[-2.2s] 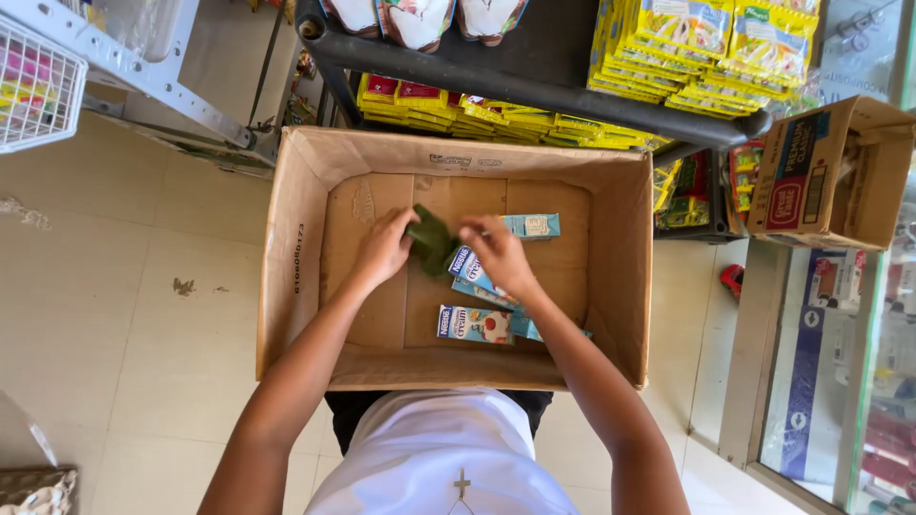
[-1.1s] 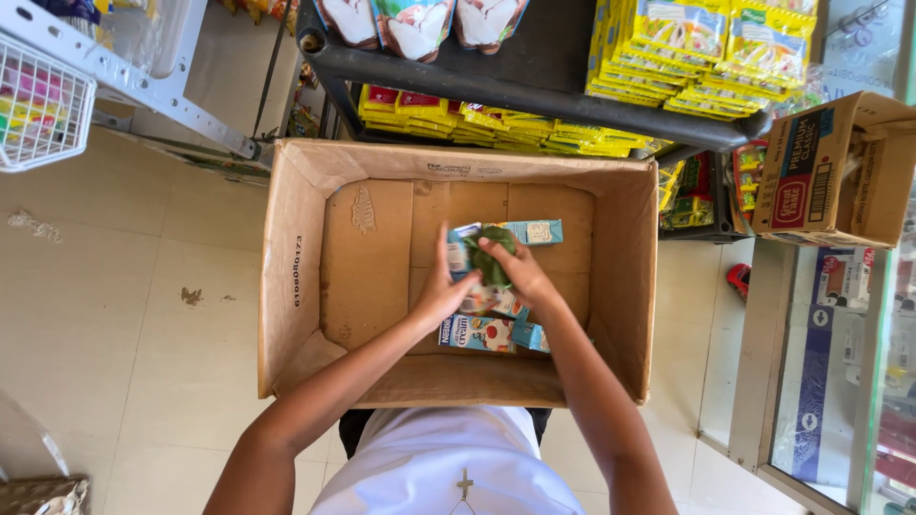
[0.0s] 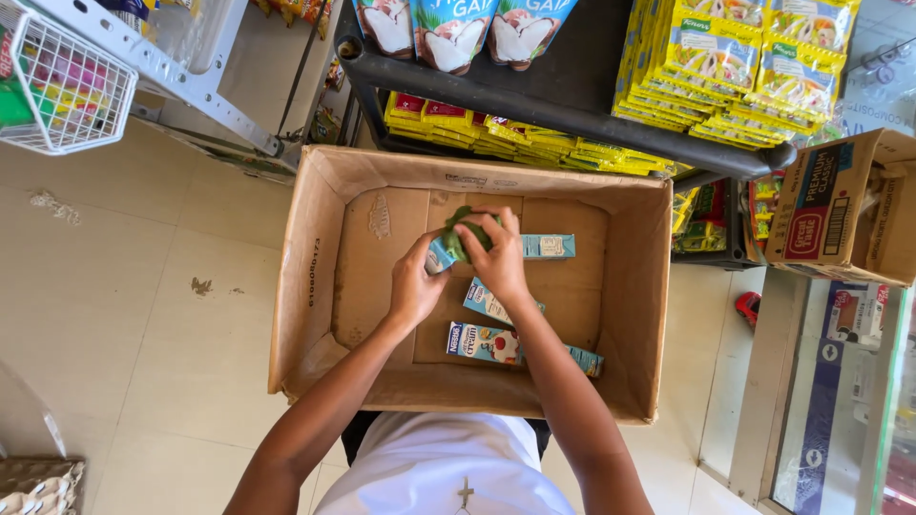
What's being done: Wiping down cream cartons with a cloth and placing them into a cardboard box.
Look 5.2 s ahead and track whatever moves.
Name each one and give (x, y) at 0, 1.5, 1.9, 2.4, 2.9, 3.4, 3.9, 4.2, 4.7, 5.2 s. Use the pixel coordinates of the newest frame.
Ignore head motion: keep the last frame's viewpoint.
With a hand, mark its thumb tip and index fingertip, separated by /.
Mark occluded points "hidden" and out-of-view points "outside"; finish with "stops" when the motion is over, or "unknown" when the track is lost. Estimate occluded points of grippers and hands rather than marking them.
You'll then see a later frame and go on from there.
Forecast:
green cloth: (467, 232) (471, 256) (437, 254) (432, 285) (445, 271) (470, 251) (453, 315) (493, 281) (468, 414) (448, 446)
blue Nestlé cream carton: (445, 252) (446, 264) (434, 250) (430, 250) (443, 260) (445, 299) (443, 329) (466, 325) (427, 254) (469, 245)
left hand: (450, 271)/(445, 238) (450, 238)/(445, 205) (404, 218)/(420, 201) (405, 213)/(425, 200) (423, 219)/(447, 215) (449, 243)/(458, 240) (443, 261)/(457, 269) (461, 255)/(473, 257) (393, 203)/(414, 208) (444, 193)/(491, 188)
right hand: (456, 230)/(460, 221) (482, 224)/(476, 215) (433, 260)/(439, 255) (425, 288)/(429, 284) (427, 280)/(440, 276) (452, 245)/(473, 249) (435, 307)/(448, 291) (495, 265)/(505, 249) (449, 421)/(451, 386) (459, 465)/(439, 439)

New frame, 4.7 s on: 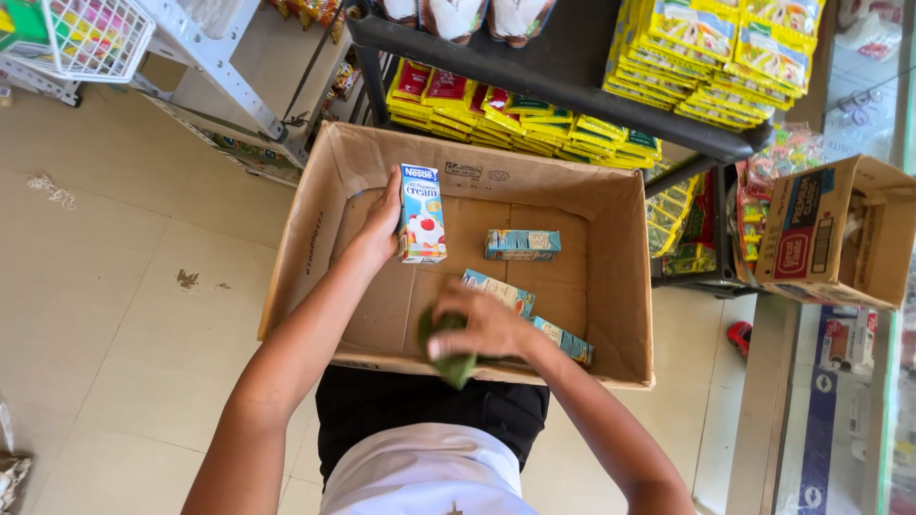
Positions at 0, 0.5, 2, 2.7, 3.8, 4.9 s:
green cloth: (447, 348) (425, 384) (459, 181) (478, 165) (489, 164) (436, 200)
blue Nestlé cream carton: (421, 213) (460, 204) (439, 200) (448, 215) (448, 188) (449, 200)
left hand: (396, 166)/(411, 185) (440, 156)/(479, 169) (451, 130)/(465, 141) (454, 160)/(471, 169) (445, 128)/(477, 165) (437, 178)/(445, 174)
right hand: (429, 348)/(433, 325) (435, 400)/(417, 379) (444, 188)/(454, 169) (463, 164)/(475, 153) (494, 146)/(492, 134) (427, 215)/(431, 212)

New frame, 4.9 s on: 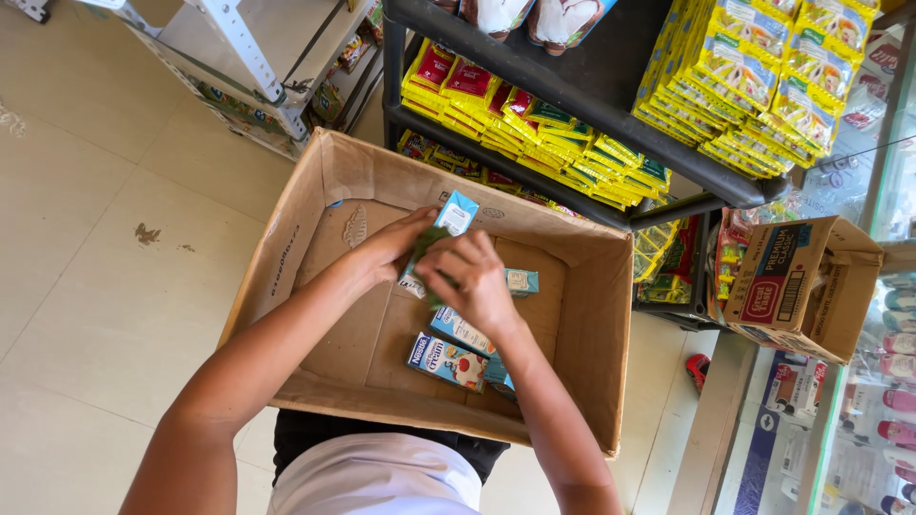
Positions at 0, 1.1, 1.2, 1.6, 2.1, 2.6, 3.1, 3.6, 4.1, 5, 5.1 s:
green cloth: (429, 255) (417, 279) (430, 272) (500, 230) (483, 246) (463, 245) (421, 273) (503, 227) (417, 265) (436, 259) (440, 257)
blue Nestlé cream carton: (442, 237) (447, 231) (455, 230) (441, 256) (448, 245) (445, 276) (443, 220) (455, 259) (416, 209) (422, 216) (419, 217)
left hand: (433, 214)/(442, 207) (434, 210)/(442, 197) (444, 214)/(456, 200) (454, 230)/(468, 205) (436, 205)/(456, 217) (461, 227)/(470, 218) (429, 194)/(436, 179) (474, 228)/(489, 209) (385, 174)/(414, 193) (396, 187)/(431, 202) (388, 184)/(426, 201)
right hand: (416, 270)/(421, 266) (402, 277)/(408, 269) (416, 261)/(424, 250) (495, 217)/(507, 212) (475, 229)/(479, 223) (458, 229)/(465, 225) (411, 266)/(418, 260) (497, 218)/(508, 210) (402, 273)/(404, 265) (422, 259)/(427, 253) (430, 251)/(436, 248)

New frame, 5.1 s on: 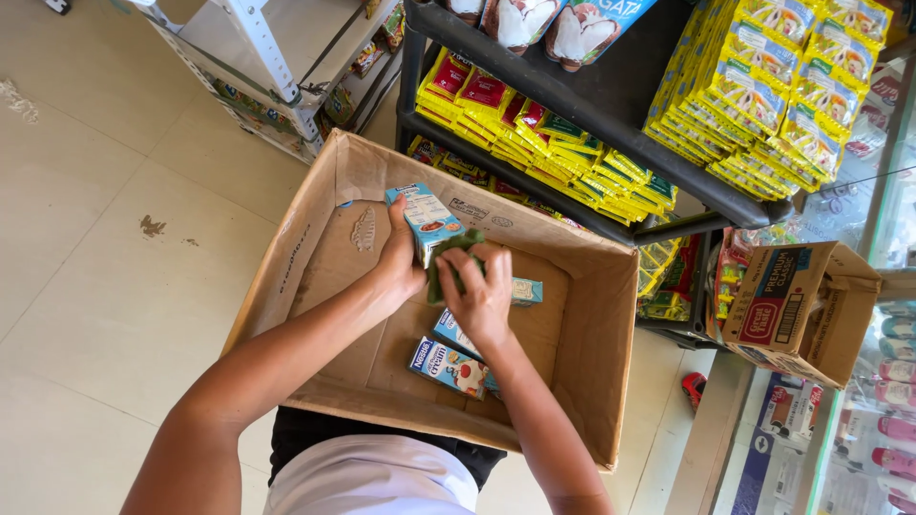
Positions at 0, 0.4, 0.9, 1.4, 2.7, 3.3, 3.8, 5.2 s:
green cloth: (449, 263) (443, 264) (443, 263) (455, 262) (434, 264) (522, 237) (503, 240) (430, 275)
blue Nestlé cream carton: (426, 223) (429, 221) (432, 227) (442, 221) (455, 228) (467, 257) (471, 243) (452, 217)
left hand: (398, 189)/(434, 207) (405, 195)/(438, 212) (410, 201)/(438, 225) (423, 178)/(463, 205) (443, 196)/(469, 223) (473, 212)/(494, 240) (466, 223)/(486, 242) (447, 198)/(455, 202)
right hand: (439, 257)/(446, 253) (431, 265)/(437, 259) (422, 266)/(428, 263) (441, 259)/(442, 253) (412, 287)/(412, 276) (524, 223)/(531, 210) (498, 231)/(502, 225) (418, 272)/(422, 258)

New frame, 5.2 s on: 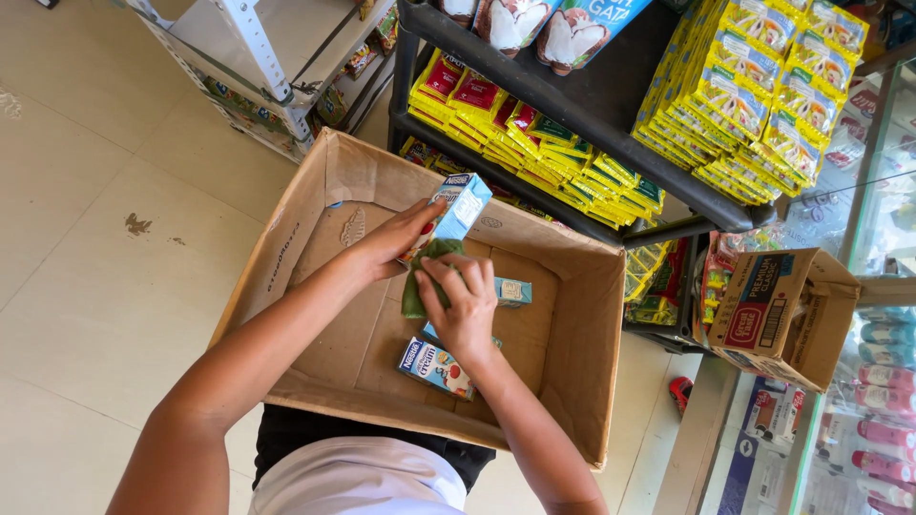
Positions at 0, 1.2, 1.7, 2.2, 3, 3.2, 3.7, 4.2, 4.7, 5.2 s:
green cloth: (426, 275) (428, 268) (432, 263) (436, 259) (493, 244) (470, 248) (490, 238) (453, 257) (466, 252) (453, 265)
blue Nestlé cream carton: (449, 217) (437, 207) (432, 218) (434, 225) (462, 247) (455, 237) (454, 251) (460, 231) stops
left hand: (445, 198)/(452, 203) (427, 192)/(444, 205) (416, 200)/(445, 219) (420, 209)/(438, 235) (461, 216)/(478, 225) (451, 209)/(461, 195) (455, 221)/(465, 205) (448, 212)/(460, 194) (456, 214)/(471, 193) (454, 222)/(471, 226)
right hand: (415, 272)/(419, 258) (416, 272)/(421, 257) (414, 270)/(412, 259) (427, 262)/(426, 252) (485, 233)/(490, 219) (450, 250)/(461, 229) (478, 238)/(482, 223) (441, 262)/(444, 250) (454, 259)/(459, 240) (436, 276)/(440, 260)

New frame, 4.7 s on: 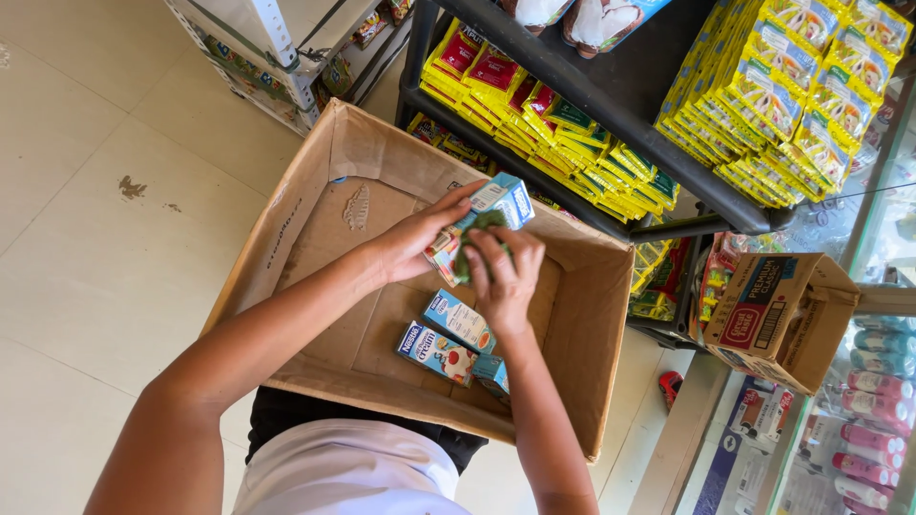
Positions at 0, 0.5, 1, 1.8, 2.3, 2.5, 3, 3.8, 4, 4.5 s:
green cloth: (479, 243) (467, 257) (521, 237) (457, 244) (510, 234) (498, 236) (512, 239) (471, 273) (536, 254) (497, 261)
blue Nestlé cream carton: (478, 225) (478, 220) (470, 237) (470, 235) (469, 254) (471, 247) (468, 254) (476, 216) (493, 251) (489, 231)
left hand: (471, 203)/(487, 181) (468, 211)/(485, 216) (466, 197)/(481, 225) (465, 212)/(467, 223) (483, 223)/(487, 222) (482, 218)/(490, 214) (480, 225)/(501, 204) (475, 211)/(483, 158) (503, 262)/(516, 200) (491, 242)/(506, 184)
right hand: (466, 250)/(473, 231) (448, 268)/(454, 252) (500, 238)/(517, 221) (436, 267)/(441, 253) (497, 231)/(503, 217) (481, 240)/(487, 231) (495, 237)/(504, 226) (469, 259)/(489, 241) (538, 244)/(555, 233) (477, 248)/(520, 230)

